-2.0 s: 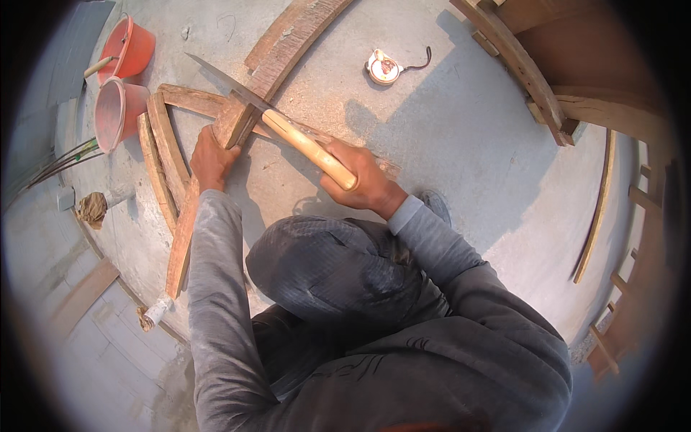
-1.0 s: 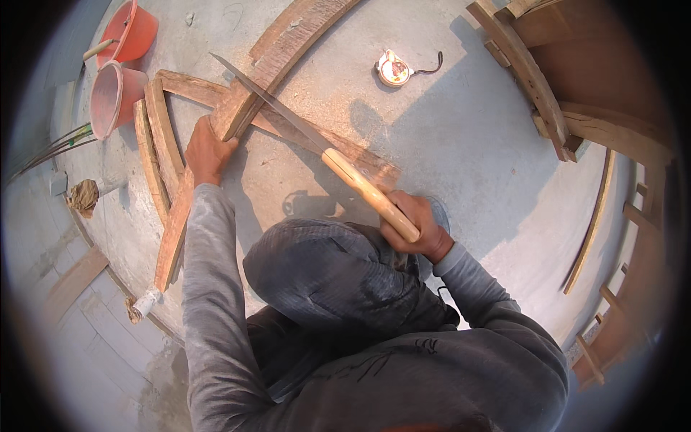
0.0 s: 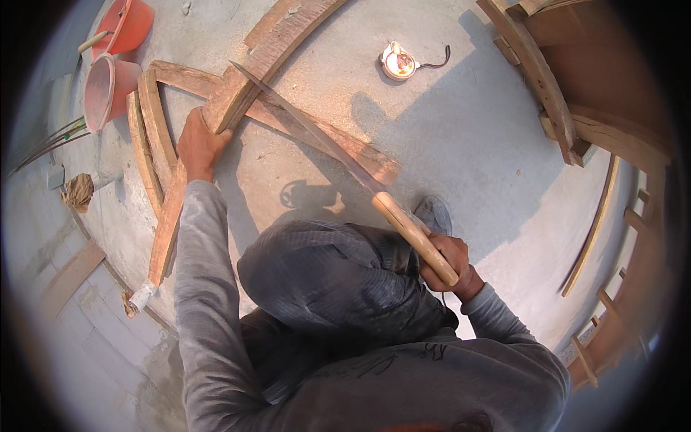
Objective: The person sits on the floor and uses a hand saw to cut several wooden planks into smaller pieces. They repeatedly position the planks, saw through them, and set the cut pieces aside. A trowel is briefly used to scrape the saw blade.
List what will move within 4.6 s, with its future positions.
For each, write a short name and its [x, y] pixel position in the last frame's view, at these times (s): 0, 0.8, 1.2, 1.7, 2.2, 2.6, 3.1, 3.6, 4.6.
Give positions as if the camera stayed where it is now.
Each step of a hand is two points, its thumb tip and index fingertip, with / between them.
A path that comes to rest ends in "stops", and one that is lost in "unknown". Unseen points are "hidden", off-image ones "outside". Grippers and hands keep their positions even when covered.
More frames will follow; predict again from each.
hand saw with wooden handle: [351, 168] [282, 110] [261, 88] [289, 115] [310, 138] [295, 125] [324, 144] [426, 106] [500, 97]
grey weathered curved plank: [184, 173] [184, 173] [186, 169] [182, 171] [177, 181] [180, 181] [178, 181] [178, 186] [162, 239]
long curved wooden plank: [281, 41] [284, 32] [298, 32] [289, 11] outside [269, 22] [258, 22] outside outside
left hand: [226, 131]/[204, 117] [228, 128]/[207, 117] [229, 128]/[208, 115] [227, 129]/[206, 113] [229, 134]/[207, 118] [231, 134]/[208, 119] [230, 137]/[207, 122] [229, 133]/[205, 120] [242, 126]/[224, 105]
right hand: [400, 238]/[395, 221] [353, 192]/[351, 174] [326, 165]/[330, 153] [359, 196]/[355, 177] [382, 212]/[377, 194] [369, 205]/[368, 190] [387, 216]/[386, 204] [465, 219]/[468, 211] [511, 196]/[511, 178]

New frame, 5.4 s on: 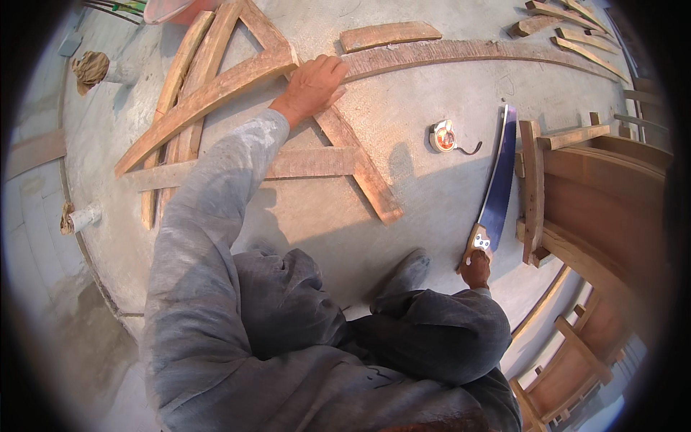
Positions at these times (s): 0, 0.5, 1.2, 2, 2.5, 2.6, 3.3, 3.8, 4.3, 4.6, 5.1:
hand saw with wooden handle: [496, 194] [493, 188] [496, 186] [439, 217] stops
grey weathered curved plank: [259, 166] [259, 166] [191, 199] [171, 245] [209, 244] [215, 243] [190, 164] [194, 155] [184, 162] [189, 149] [216, 157]
long curved wooden plank: [486, 50] [501, 61] [263, 116] stops
left hand: [329, 92]/[339, 64] [342, 96]/[345, 74] [211, 198]/[199, 171] [231, 225]/[228, 201] [256, 239]/[240, 207] [253, 247]/[238, 213] [277, 141]/[263, 115] [259, 135]/[244, 113] [252, 140]/[237, 119] [247, 140]/[236, 119] [206, 196]/[190, 162]
right hand: [461, 260]/[469, 252] [460, 257]/[467, 250] [476, 245]/[482, 239] [349, 257]/[323, 205] [390, 221]/[356, 179] [403, 218]/[370, 176] [401, 104]/[373, 72] [387, 80]/[359, 55] [376, 86]/[346, 60] [367, 91]/[344, 63] [304, 141]/[274, 109]

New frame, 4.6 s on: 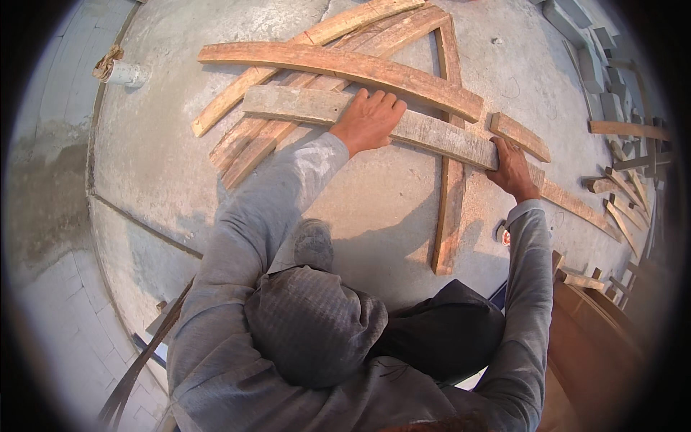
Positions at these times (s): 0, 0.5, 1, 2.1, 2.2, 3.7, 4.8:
hand saw with wooden handle: [499, 296] [499, 296] [502, 287] [499, 284] [503, 275] [525, 227] [482, 249]
grey weathered curved plank: [394, 123] [388, 149] [428, 154] [401, 146] [399, 146] [409, 149] [407, 152]
long curved wooden plank: [475, 158] [475, 158] [475, 158] [520, 198] [521, 196] [518, 191] [513, 189]
left hand: [381, 136]/[391, 113] [303, 153]/[319, 112] [422, 172]/[473, 139] [456, 170]/[466, 144] [455, 170]/[465, 144] [453, 168]/[461, 147] [453, 169]/[460, 147]
right hand: [489, 170]/[491, 140] [431, 175]/[437, 137] [457, 335]/[476, 328] [458, 332]/[465, 333] [459, 326]/[466, 327] [471, 272]/[477, 271] [453, 306]/[459, 303]

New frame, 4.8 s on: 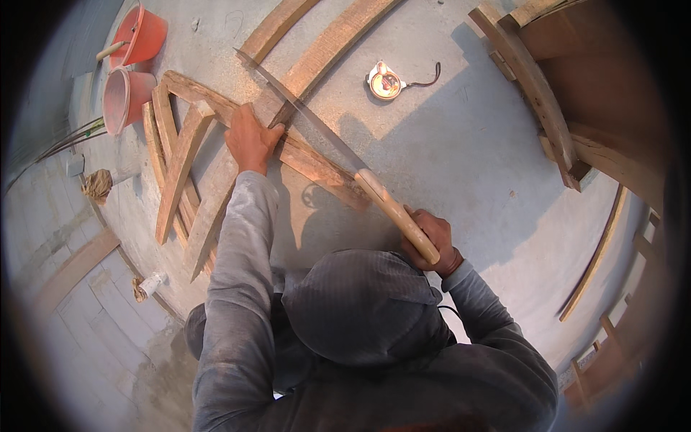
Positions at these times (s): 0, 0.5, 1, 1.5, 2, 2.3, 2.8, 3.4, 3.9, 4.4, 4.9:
hand saw with wooden handle: [343, 156] [354, 162] [365, 173] [376, 182] [379, 182] [283, 92] [289, 100] [360, 170] [368, 175] [373, 180] [378, 184]
right hand: [397, 227]/[397, 219] [403, 232]/[405, 226] [416, 243]/[417, 238] [425, 252]/[426, 244] [426, 252]/[426, 245] [348, 174]/[350, 159] [355, 178]/[358, 167] [410, 235]/[411, 229] [417, 243]/[418, 235] [419, 246]/[417, 237] [425, 249]/[425, 244]

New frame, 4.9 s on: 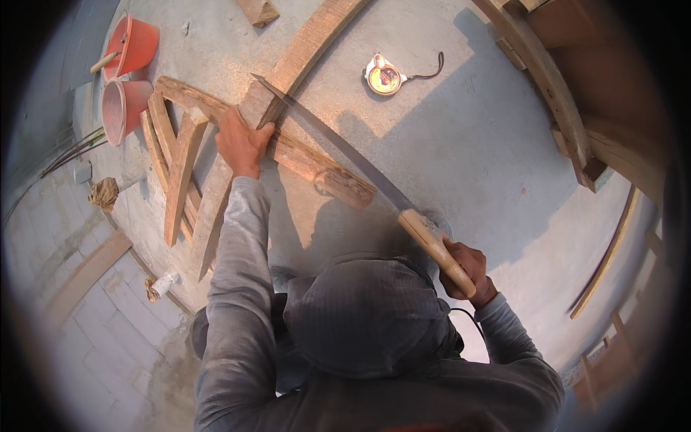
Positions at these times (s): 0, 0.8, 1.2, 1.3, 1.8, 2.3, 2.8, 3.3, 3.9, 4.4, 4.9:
hand saw with wooden handle: [378, 181] [283, 101] [267, 83] [295, 112] [302, 120] [319, 135] [338, 149] [371, 127] [489, 99] [482, 93] [482, 93]
grey weathered curved plank: [219, 180] [221, 176] [223, 173] [220, 175] [219, 176] [219, 176] [219, 177] [225, 183] [260, 204] [257, 198] [257, 198]
long curved wooden plank: [294, 63] [298, 53] [301, 54] [296, 55] [294, 55] [296, 54] [290, 53] [322, 10] [322, 10] outside [284, 57]
left hand: [270, 125]/[244, 118] [268, 119]/[243, 112] [271, 115]/[245, 105] [268, 123]/[243, 113] [268, 122]/[242, 114] [269, 121]/[241, 111] [262, 121]/[235, 115] [269, 128]/[241, 116] [306, 156]/[279, 127] [292, 73]/[270, 54] [211, 209]/[196, 192]
right hand: [429, 249]/[429, 243] [346, 173]/[345, 159] [330, 146]/[335, 136] [359, 183]/[361, 172] [367, 190]/[368, 178] [380, 205]/[381, 191] [397, 211]/[394, 198] [441, 213]/[445, 206] [509, 201]/[505, 184] [471, 224]/[472, 203] [437, 151]/[425, 127]

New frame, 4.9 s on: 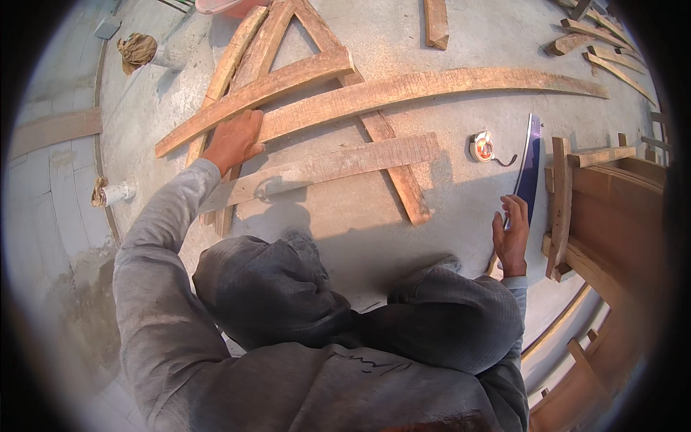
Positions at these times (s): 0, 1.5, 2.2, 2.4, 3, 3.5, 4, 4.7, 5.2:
grey weathered curved plank: [318, 168] [274, 134] [285, 130] [283, 133] [300, 130] [314, 126] [315, 118] [308, 127] [332, 115]
long curved wooden plank: [432, 83] [467, 88] stops
left hand: [260, 147]/[258, 119] [163, 178]/[171, 176] [184, 176]/[182, 173] [182, 179]/[180, 175] [180, 180]/[178, 179] [179, 183]/[181, 186] [176, 172]/[176, 178] [179, 172]/[178, 178] [288, 133]/[283, 96]
right hand: [498, 216]/[502, 199] [415, 117]/[400, 78] [414, 112]/[402, 81] [411, 114]/[399, 84] [405, 111]/[397, 86] [398, 110]/[386, 90] [395, 108]/[386, 90] [392, 112]/[383, 90] [405, 134]/[410, 101]

